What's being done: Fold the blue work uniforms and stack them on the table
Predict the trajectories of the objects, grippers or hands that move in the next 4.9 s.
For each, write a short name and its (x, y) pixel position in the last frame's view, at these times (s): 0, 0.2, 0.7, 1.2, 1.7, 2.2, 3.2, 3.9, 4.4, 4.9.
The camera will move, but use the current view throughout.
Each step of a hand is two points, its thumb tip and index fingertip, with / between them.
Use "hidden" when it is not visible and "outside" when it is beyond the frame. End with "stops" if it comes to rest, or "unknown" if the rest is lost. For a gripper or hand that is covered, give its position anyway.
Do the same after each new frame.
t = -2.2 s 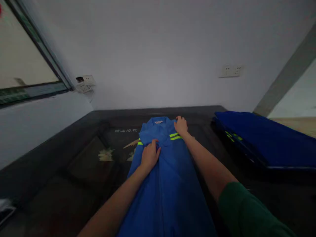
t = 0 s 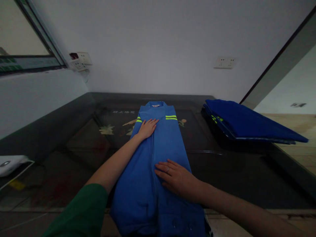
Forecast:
light blue work shirt with yellow stripes: (158, 153) (158, 153) (158, 153) (158, 153) (158, 153) (158, 153) (158, 153) (158, 156) (158, 158) (158, 160)
left hand: (155, 125)/(158, 121) (157, 127)/(160, 122) (156, 185)/(175, 189) (160, 203)/(168, 204) (156, 166)/(166, 165) (159, 131)/(158, 123) unknown
right hand: (162, 184)/(154, 173) (165, 203)/(156, 190) (186, 225)/(170, 213) outside/(175, 236) outside/(169, 234) outside/(169, 232) outside outside/(152, 232) outside/(147, 226) outside/(151, 233)

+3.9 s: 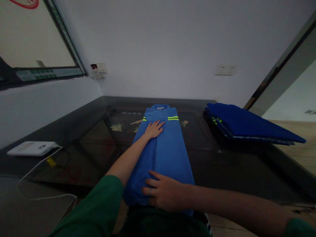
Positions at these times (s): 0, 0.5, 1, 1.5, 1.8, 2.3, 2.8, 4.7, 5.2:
light blue work shirt with yellow stripes: (160, 149) (160, 150) (160, 150) (159, 150) (159, 150) (159, 150) (159, 150) hidden (170, 150)
left hand: (162, 128)/(164, 122) (162, 129)/(164, 123) (162, 129)/(164, 123) (162, 129)/(164, 123) (162, 128)/(164, 123) (162, 138)/(169, 134) (129, 196)/(147, 198) unknown
right hand: (151, 205)/(153, 203) (151, 211)/(149, 198) (147, 220)/(151, 204) (152, 210)/(140, 191) (152, 191)/(142, 176) (171, 207)/(157, 183) (194, 193)/(177, 192) unknown

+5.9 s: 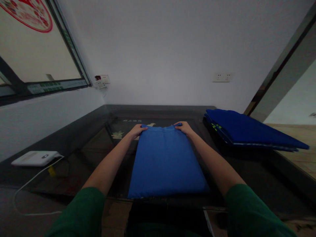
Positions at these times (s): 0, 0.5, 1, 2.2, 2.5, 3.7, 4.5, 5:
light blue work shirt with yellow stripes: (165, 159) (165, 156) (166, 156) (166, 156) (166, 156) (165, 158) (164, 158) (218, 132)
left hand: (149, 128)/(147, 128) (148, 129)/(147, 129) (161, 133)/(162, 127) (160, 154)/(162, 146) (164, 171)/(168, 159) unknown
right hand: (175, 127)/(174, 125) (177, 129)/(176, 128) (163, 133)/(162, 128) (171, 150)/(172, 141) (170, 167)/(168, 155) (192, 164)/(190, 151) (185, 154)/(182, 145) (240, 120)/(234, 115)

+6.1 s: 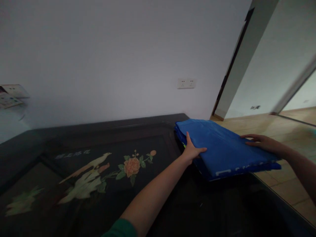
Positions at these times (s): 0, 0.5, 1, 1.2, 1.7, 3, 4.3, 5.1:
left hand: (210, 149)/(186, 133) (218, 170)/(217, 157) (153, 184)/(162, 181) (110, 227)/(118, 228) (101, 230)/(107, 235) (102, 233)/(109, 230) (101, 234)/(109, 230) (101, 235)/(109, 231)
right hand: (243, 137)/(238, 135) (229, 146)/(224, 145) (216, 172)/(206, 164) (121, 232)/outside outside outside outside outside

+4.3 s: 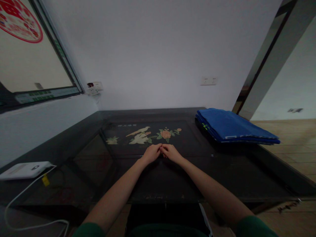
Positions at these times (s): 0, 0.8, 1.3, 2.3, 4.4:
left hand: (160, 149)/(162, 150) (160, 150)/(162, 151) (160, 150)/(162, 150) (161, 150)/(163, 152) (165, 151)/(168, 153)
right hand: (160, 148)/(162, 154) (160, 148)/(162, 154) (160, 148)/(162, 154) (161, 150)/(162, 154) (287, 172)/(291, 173)

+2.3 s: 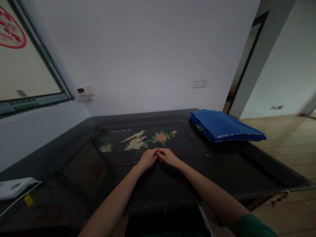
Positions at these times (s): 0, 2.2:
right hand: (157, 154)/(159, 159) (275, 166)/(279, 166)

